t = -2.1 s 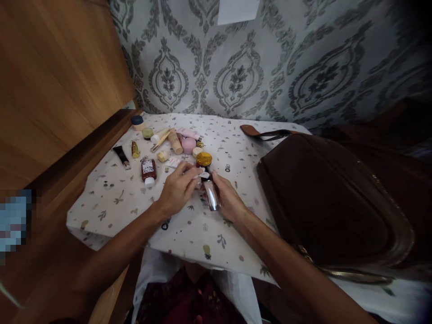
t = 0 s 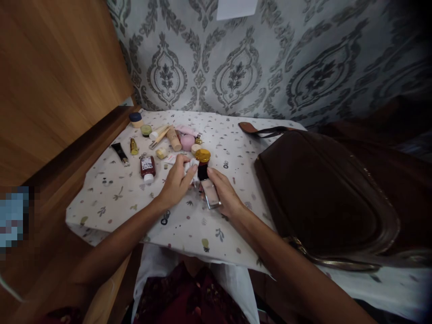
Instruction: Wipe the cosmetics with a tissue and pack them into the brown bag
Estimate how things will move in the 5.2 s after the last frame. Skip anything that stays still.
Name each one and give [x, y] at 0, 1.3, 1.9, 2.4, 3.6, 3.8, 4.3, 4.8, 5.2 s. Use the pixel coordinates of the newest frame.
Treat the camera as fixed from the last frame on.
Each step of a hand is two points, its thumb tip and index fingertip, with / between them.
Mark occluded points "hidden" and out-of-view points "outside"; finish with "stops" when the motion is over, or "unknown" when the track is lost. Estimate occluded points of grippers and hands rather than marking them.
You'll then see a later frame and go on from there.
glass foundation bottle with black cap: [209, 187] [209, 182] [208, 199] outside hidden hidden hidden hidden hidden
white tissue: [192, 167] [202, 182] [187, 182] [289, 196] hidden hidden hidden hidden hidden
left hand: [196, 165]/[192, 164] [208, 180]/[208, 180] [202, 169]/[196, 175] [313, 194]/[341, 183] [345, 206]/[404, 199] [344, 206]/[409, 199] [337, 207]/[405, 200] [331, 212]/[393, 198] [328, 214]/[399, 203]
right hand: [205, 167]/[202, 175] [208, 165]/[203, 174] [191, 191]/[194, 192] unknown

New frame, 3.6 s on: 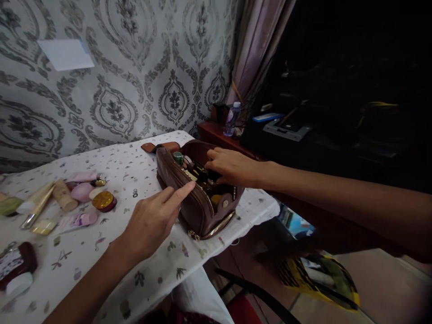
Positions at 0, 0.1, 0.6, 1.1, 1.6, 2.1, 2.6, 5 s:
left hand: [177, 201]/[193, 183] [177, 202]/[193, 182] [177, 204]/[193, 183] [176, 209]/[192, 184] [176, 211]/[191, 187] [175, 212]/[190, 187] [175, 211]/[191, 187] [123, 230]/[133, 225]

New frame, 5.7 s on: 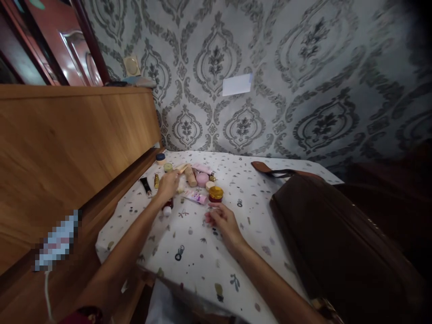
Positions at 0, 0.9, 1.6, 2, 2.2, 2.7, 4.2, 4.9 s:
white tissue: hidden hidden hidden hidden hidden [196, 214] [197, 213] [182, 206]
dark red bottle with white cap: [168, 206] [167, 208] [187, 227] [193, 216] [193, 218] [197, 222] [200, 218] [197, 211]
left hand: [177, 178]/[182, 176] [176, 196]/[176, 195] [186, 201]/[187, 205] [186, 201]/[182, 193] [184, 210]/[177, 197] [193, 214]/[196, 210] [198, 215]/[200, 211] [183, 205]/[184, 210]
right hand: [209, 209]/[209, 204] [205, 216]/[203, 213] [191, 242]/[188, 222] [202, 228]/[198, 212] [201, 227]/[199, 221] [201, 227]/[200, 224] [204, 219]/[203, 216] [207, 213]/[204, 208]

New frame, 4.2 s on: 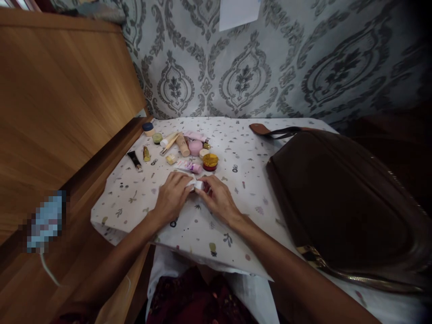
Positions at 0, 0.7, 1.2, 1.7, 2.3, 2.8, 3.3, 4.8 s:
white tissue: [190, 183] [174, 177] [199, 177] [184, 173] [194, 169] [201, 175] [180, 175] [201, 174]
dark red bottle with white cap: [193, 187] [189, 180] [198, 184] [194, 181] [197, 180] [194, 176] [195, 178] [199, 189]
left hand: [191, 184]/[193, 181] [175, 176]/[177, 181] [195, 181]/[200, 171] [183, 176]/[187, 170] [185, 179]/[194, 170] [183, 187]/[198, 176] [177, 179]/[179, 180] [189, 178]/[200, 173]
right hand: [197, 188]/[197, 184] [201, 182]/[198, 177] [202, 180]/[200, 179] [201, 181]/[200, 181] [202, 180]/[203, 177] [203, 180]/[205, 178] [203, 179]/[205, 179] [205, 176]/[212, 183]

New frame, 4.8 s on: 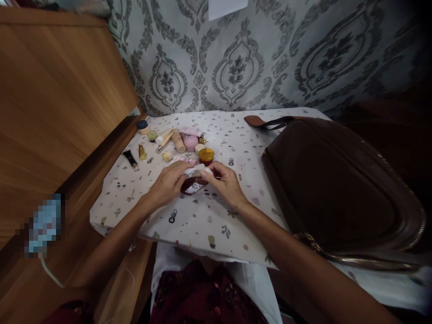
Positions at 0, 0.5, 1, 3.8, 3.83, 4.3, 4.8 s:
white tissue: [196, 169] [187, 176] [203, 178] hidden hidden hidden hidden
left hand: [184, 174]/[196, 168] [175, 187]/[189, 179] [196, 194]/[209, 181] unknown
right hand: [199, 171]/[207, 177] [202, 168]/[206, 175] [200, 168]/[210, 177] outside outside outside outside

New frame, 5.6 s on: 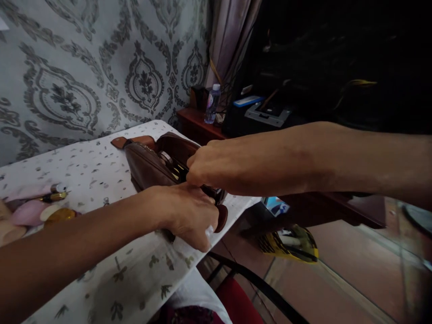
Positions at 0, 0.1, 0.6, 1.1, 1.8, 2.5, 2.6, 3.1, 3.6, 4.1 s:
white tissue: [209, 232] [208, 235] [208, 240] [206, 245] [206, 248] [201, 251] [194, 259] [152, 307] [136, 304] [129, 306]
left hand: [200, 235]/[195, 237] [200, 240]/[192, 242] [201, 238]/[192, 238] [197, 243]/[186, 244] [200, 245]/[188, 243] [201, 246]/[189, 245] [203, 250]/[193, 248] [148, 300]/[160, 305] [131, 301]/[149, 301] [129, 301]/[143, 303]
right hand: [206, 184]/[212, 196] [208, 183]/[212, 196] [203, 185]/[202, 195] [207, 189]/[206, 198] [210, 186]/[200, 187] [211, 182]/[214, 190] [212, 181]/[214, 189] [209, 181]/[209, 190] [205, 183]/[208, 190] [205, 193]/[209, 200]

